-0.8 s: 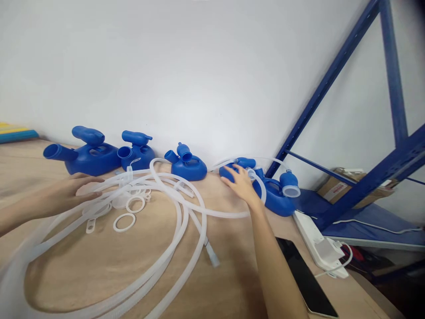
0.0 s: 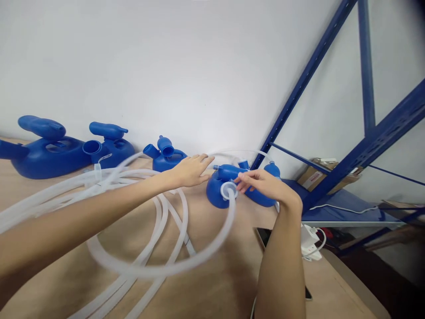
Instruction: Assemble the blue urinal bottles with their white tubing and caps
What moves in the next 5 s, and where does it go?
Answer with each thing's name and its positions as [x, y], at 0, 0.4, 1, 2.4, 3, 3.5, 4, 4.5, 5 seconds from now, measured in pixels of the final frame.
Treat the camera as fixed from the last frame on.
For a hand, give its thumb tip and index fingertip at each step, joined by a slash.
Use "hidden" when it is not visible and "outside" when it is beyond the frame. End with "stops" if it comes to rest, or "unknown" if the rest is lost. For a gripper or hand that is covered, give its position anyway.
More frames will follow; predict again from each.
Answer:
translucent white hose with screw cap: [113, 264] [131, 244] stops
blue urinal bottle: [219, 193] [224, 198] [224, 198] [224, 198] [224, 198] [223, 203] [224, 200] [220, 202] [220, 202]
long blue funnel cup: [230, 172] [231, 174] [232, 176] [230, 176] [233, 179] [235, 180] [227, 175] [210, 165] [201, 166]
white plastic ring: hidden hidden hidden hidden hidden [252, 183] [244, 174] [230, 155] [228, 154]
left hand: [210, 175]/[214, 159] [217, 176]/[218, 170] [215, 175]/[214, 171] [219, 179]/[209, 174] [213, 173]/[196, 180] [229, 187]/[227, 187] [222, 194]/[222, 184] [215, 187]/[217, 154] [215, 189]/[207, 169]
right hand: [235, 174]/[233, 181] [231, 176]/[232, 168] [231, 177]/[230, 169] [228, 178]/[230, 171] [232, 179]/[232, 173] [241, 186]/[240, 174] unknown

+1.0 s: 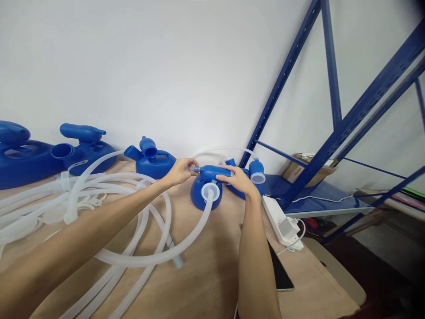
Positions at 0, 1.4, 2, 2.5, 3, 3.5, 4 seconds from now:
long blue funnel cup: [214, 174] [213, 174] [215, 176] [219, 177] [207, 172] [181, 161] [164, 162]
white plastic ring: hidden hidden hidden [236, 180] [225, 170] [205, 151] [198, 149]
left hand: [199, 174]/[198, 170] [204, 178]/[194, 173] [196, 172]/[181, 180] [213, 185]/[212, 186] [207, 193]/[207, 182] [192, 185]/[196, 152] [187, 186]/[181, 167]
right hand: [215, 175]/[215, 167] [212, 176]/[214, 169] [215, 177]/[216, 171] [225, 183]/[225, 172] unknown

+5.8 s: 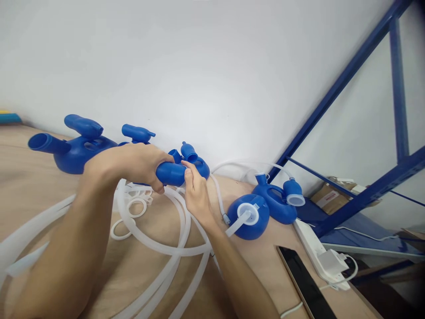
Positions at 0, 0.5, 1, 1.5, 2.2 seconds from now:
long blue funnel cup: [171, 174] [158, 170] [161, 174] [148, 169] [166, 162]
white plastic ring: hidden [175, 171] [181, 178] [182, 177] [147, 216]
left hand: [161, 188]/[173, 165] [154, 184]/[161, 166] [156, 191]/[167, 169] [145, 186]/[159, 159] [172, 174]/[165, 159]
right hand: [188, 167]/[179, 161] [177, 174]/[171, 166] [180, 169]/[181, 179] [178, 173]/[185, 184] [208, 198]/[208, 182]

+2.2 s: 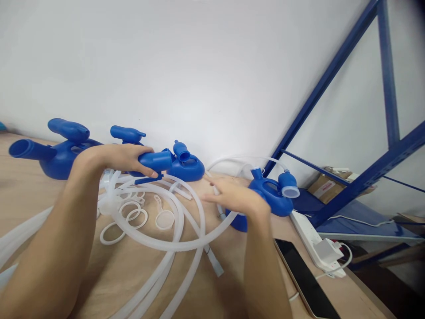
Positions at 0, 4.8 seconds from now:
blue urinal bottle: [239, 222] [241, 212]
long blue funnel cup: [155, 161] [258, 187]
left hand: [160, 173]/[155, 158] [230, 211]/[233, 179]
right hand: [199, 195]/[199, 180] [254, 189]/[254, 176]

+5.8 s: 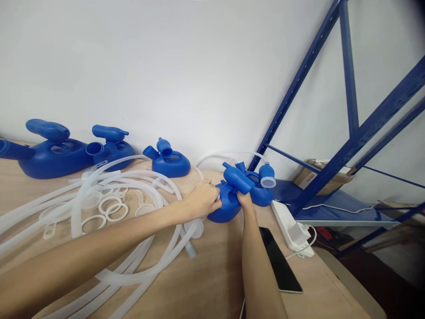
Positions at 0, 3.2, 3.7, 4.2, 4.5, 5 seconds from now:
translucent white hose with screw cap: [103, 276] hidden hidden outside outside hidden
white plastic ring: [214, 194] [130, 213] stops
right hand: [235, 176]/[239, 166] [192, 191]/[192, 183] [167, 173]/[159, 171] [135, 214]/[145, 219] [137, 204]/[144, 189] [159, 199]/[152, 183]

